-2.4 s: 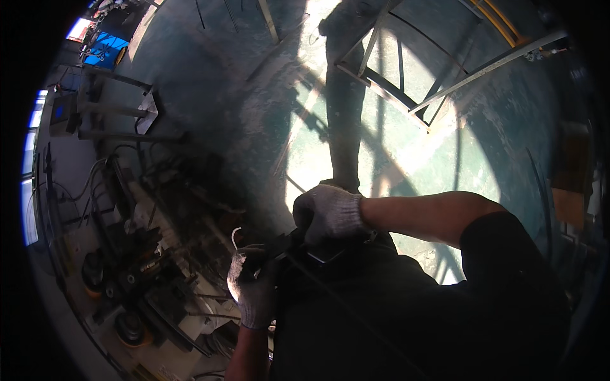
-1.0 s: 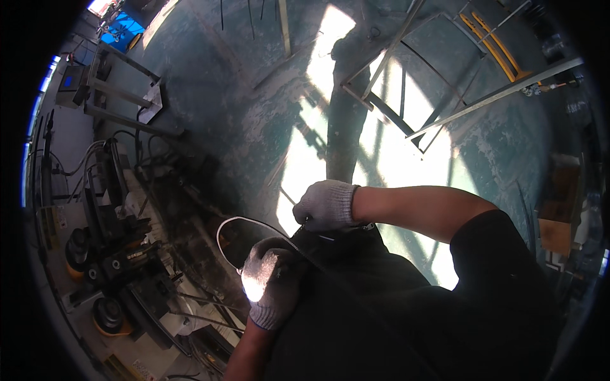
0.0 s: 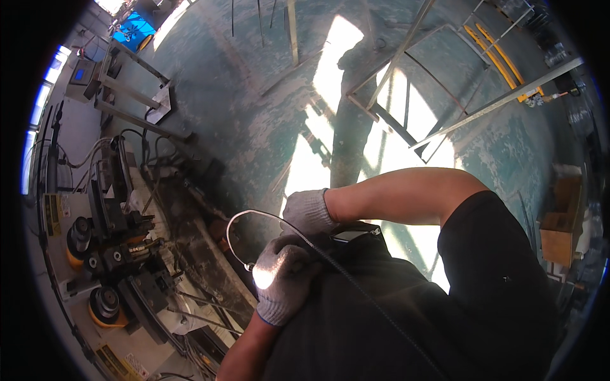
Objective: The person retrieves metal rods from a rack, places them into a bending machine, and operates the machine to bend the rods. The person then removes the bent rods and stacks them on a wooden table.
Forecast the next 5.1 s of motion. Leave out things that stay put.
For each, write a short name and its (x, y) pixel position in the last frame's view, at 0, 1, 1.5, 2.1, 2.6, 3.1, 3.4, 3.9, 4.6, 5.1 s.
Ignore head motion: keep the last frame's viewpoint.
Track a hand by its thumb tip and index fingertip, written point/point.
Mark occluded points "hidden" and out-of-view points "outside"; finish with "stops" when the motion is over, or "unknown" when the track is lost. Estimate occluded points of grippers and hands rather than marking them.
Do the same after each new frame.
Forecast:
left hand: (313, 264)/(304, 259) (293, 266)/(285, 254) (258, 295)/(252, 286) (292, 285)/(286, 265) (286, 291)/(283, 274) (277, 292)/(275, 278) (276, 290)/(273, 279) (279, 284)/(276, 273) (296, 266)/(281, 261) (290, 248)/(286, 262)
right hand: (298, 238)/(298, 232) (291, 243)/(295, 237) (303, 270)/(310, 250) (301, 270)/(305, 251) (306, 249)/(308, 239) (379, 246)/(361, 231) (377, 240)/(371, 237) (313, 233)/(311, 231) (296, 236)/(285, 232) (300, 247)/(293, 240)

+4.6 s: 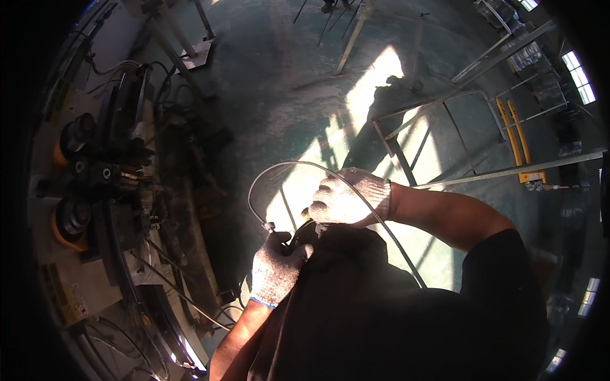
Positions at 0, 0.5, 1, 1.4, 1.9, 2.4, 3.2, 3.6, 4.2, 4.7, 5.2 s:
left hand: (304, 247)/(286, 240) (304, 228)/(291, 242) (292, 235)/(289, 244) (299, 232)/(295, 241) (350, 231)/(344, 225) (298, 249)/(296, 241) (338, 349)/(339, 346) (389, 359)/(390, 353) (373, 379)/(371, 371) outside outside
right hand: (322, 217)/(311, 210) (321, 228)/(316, 220) (295, 228)/(288, 223) (301, 226)/(291, 215) (365, 230)/(359, 223) (386, 212)/(373, 204) (304, 361)/(298, 357) (322, 365)/(317, 360) outside outside outside

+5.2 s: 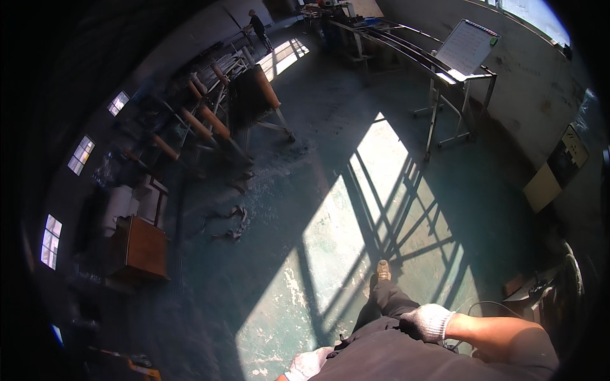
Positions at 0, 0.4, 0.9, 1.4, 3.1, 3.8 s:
wheeled rack of black metal rods with cardboard-covered posts: (250, 100) (250, 100) (250, 100) (250, 100) (240, 89) (242, 92)
left hand: (335, 352)/(335, 345) (310, 283)/(311, 281) (276, 208)/(280, 210) (257, 155)/(260, 158) (213, 102)/(211, 101) (205, 114)/(205, 115)
right hand: (406, 335)/(408, 331) (367, 255)/(355, 255) (311, 179)/(313, 177) (286, 156)/(286, 158) (251, 72)/(252, 66) (254, 73)/(255, 71)

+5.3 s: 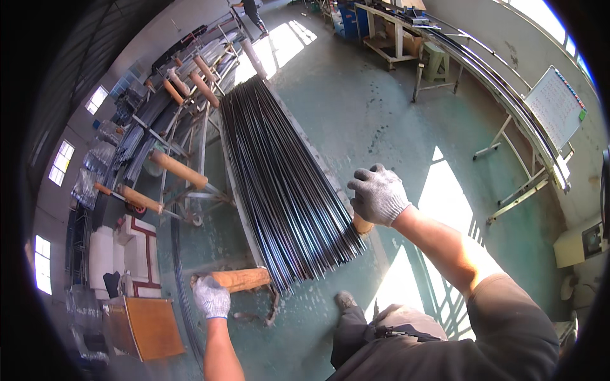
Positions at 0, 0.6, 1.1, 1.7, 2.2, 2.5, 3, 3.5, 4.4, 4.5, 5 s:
wheeled rack of black metal rods with cardboard-covered posts: (278, 179) (293, 224) (298, 231) (298, 228) stops
bunch of long black metal rods: hidden hidden hidden (334, 240) (330, 250) (364, 311) (387, 375) hidden hidden hidden outside
left hand: (215, 287)/(214, 286) (242, 329)/(242, 334) (247, 346)/(247, 352) (243, 348)/(246, 353) (267, 355)/(268, 357) (347, 336)/(349, 334) (387, 357)/(385, 357) unknown
right hand: (362, 201)/(357, 192) (400, 260)/(401, 247) (361, 303)/(377, 287) (365, 300)/(369, 299) (371, 303)/(373, 311) outside outside unknown

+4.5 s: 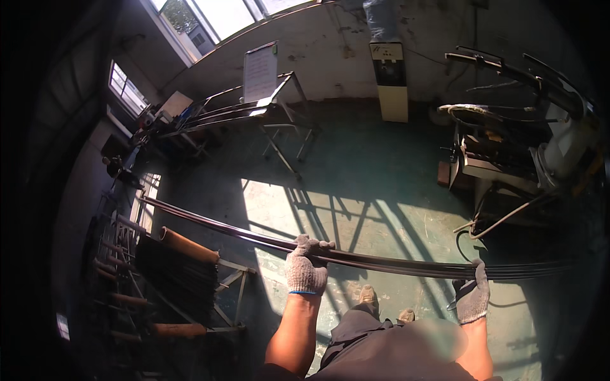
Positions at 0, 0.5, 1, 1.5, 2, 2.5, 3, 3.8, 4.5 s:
bunch of long black metal rods: (351, 260) (241, 307) (194, 286) (179, 265) (192, 267) (195, 272) (189, 285) (264, 297) (521, 259)
left hand: (301, 234)/(305, 236) (222, 294)/(218, 298) (182, 277)/(184, 278) (194, 290)/(197, 290) (197, 316)/(200, 316) (189, 310)/(192, 309) (190, 280)/(192, 276) (175, 232)/(174, 236) (417, 163)/(433, 170)
right hand: (484, 266)/(475, 263) (349, 322)/(348, 308) (296, 314)/(308, 310) (211, 275)/(218, 271) (220, 283)/(225, 280) (227, 286)/(229, 282) (232, 308)/(235, 307) (375, 339)/(391, 327) (549, 269)/(547, 272)

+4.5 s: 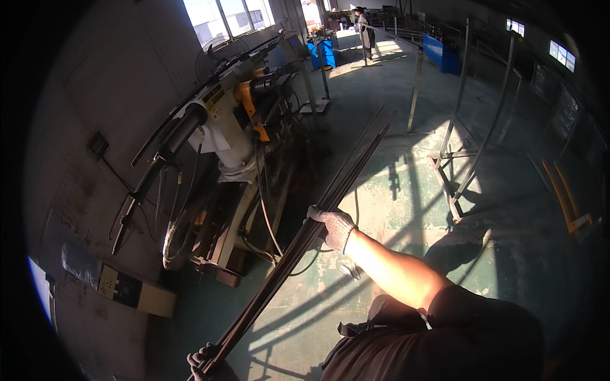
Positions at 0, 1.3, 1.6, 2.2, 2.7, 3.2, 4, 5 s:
bunch of long black metal rods: (288, 265) (272, 101) (273, 106) (272, 101) (271, 104) (271, 105) stops
left hand: (191, 370)/(196, 358) (205, 196)/(204, 192) (212, 196)/(207, 194) (225, 190)/(220, 182) (230, 182)/(225, 185) (227, 176)/(226, 179) (237, 177)/(231, 182) (233, 173)/(227, 178)
right hand: (310, 210)/(313, 211) (277, 90)/(275, 97) (275, 90)/(276, 93) (272, 93)/(272, 94) (273, 93)/(273, 97) (273, 99)/(274, 102) (274, 90)/(273, 99) (272, 93)/(273, 100)

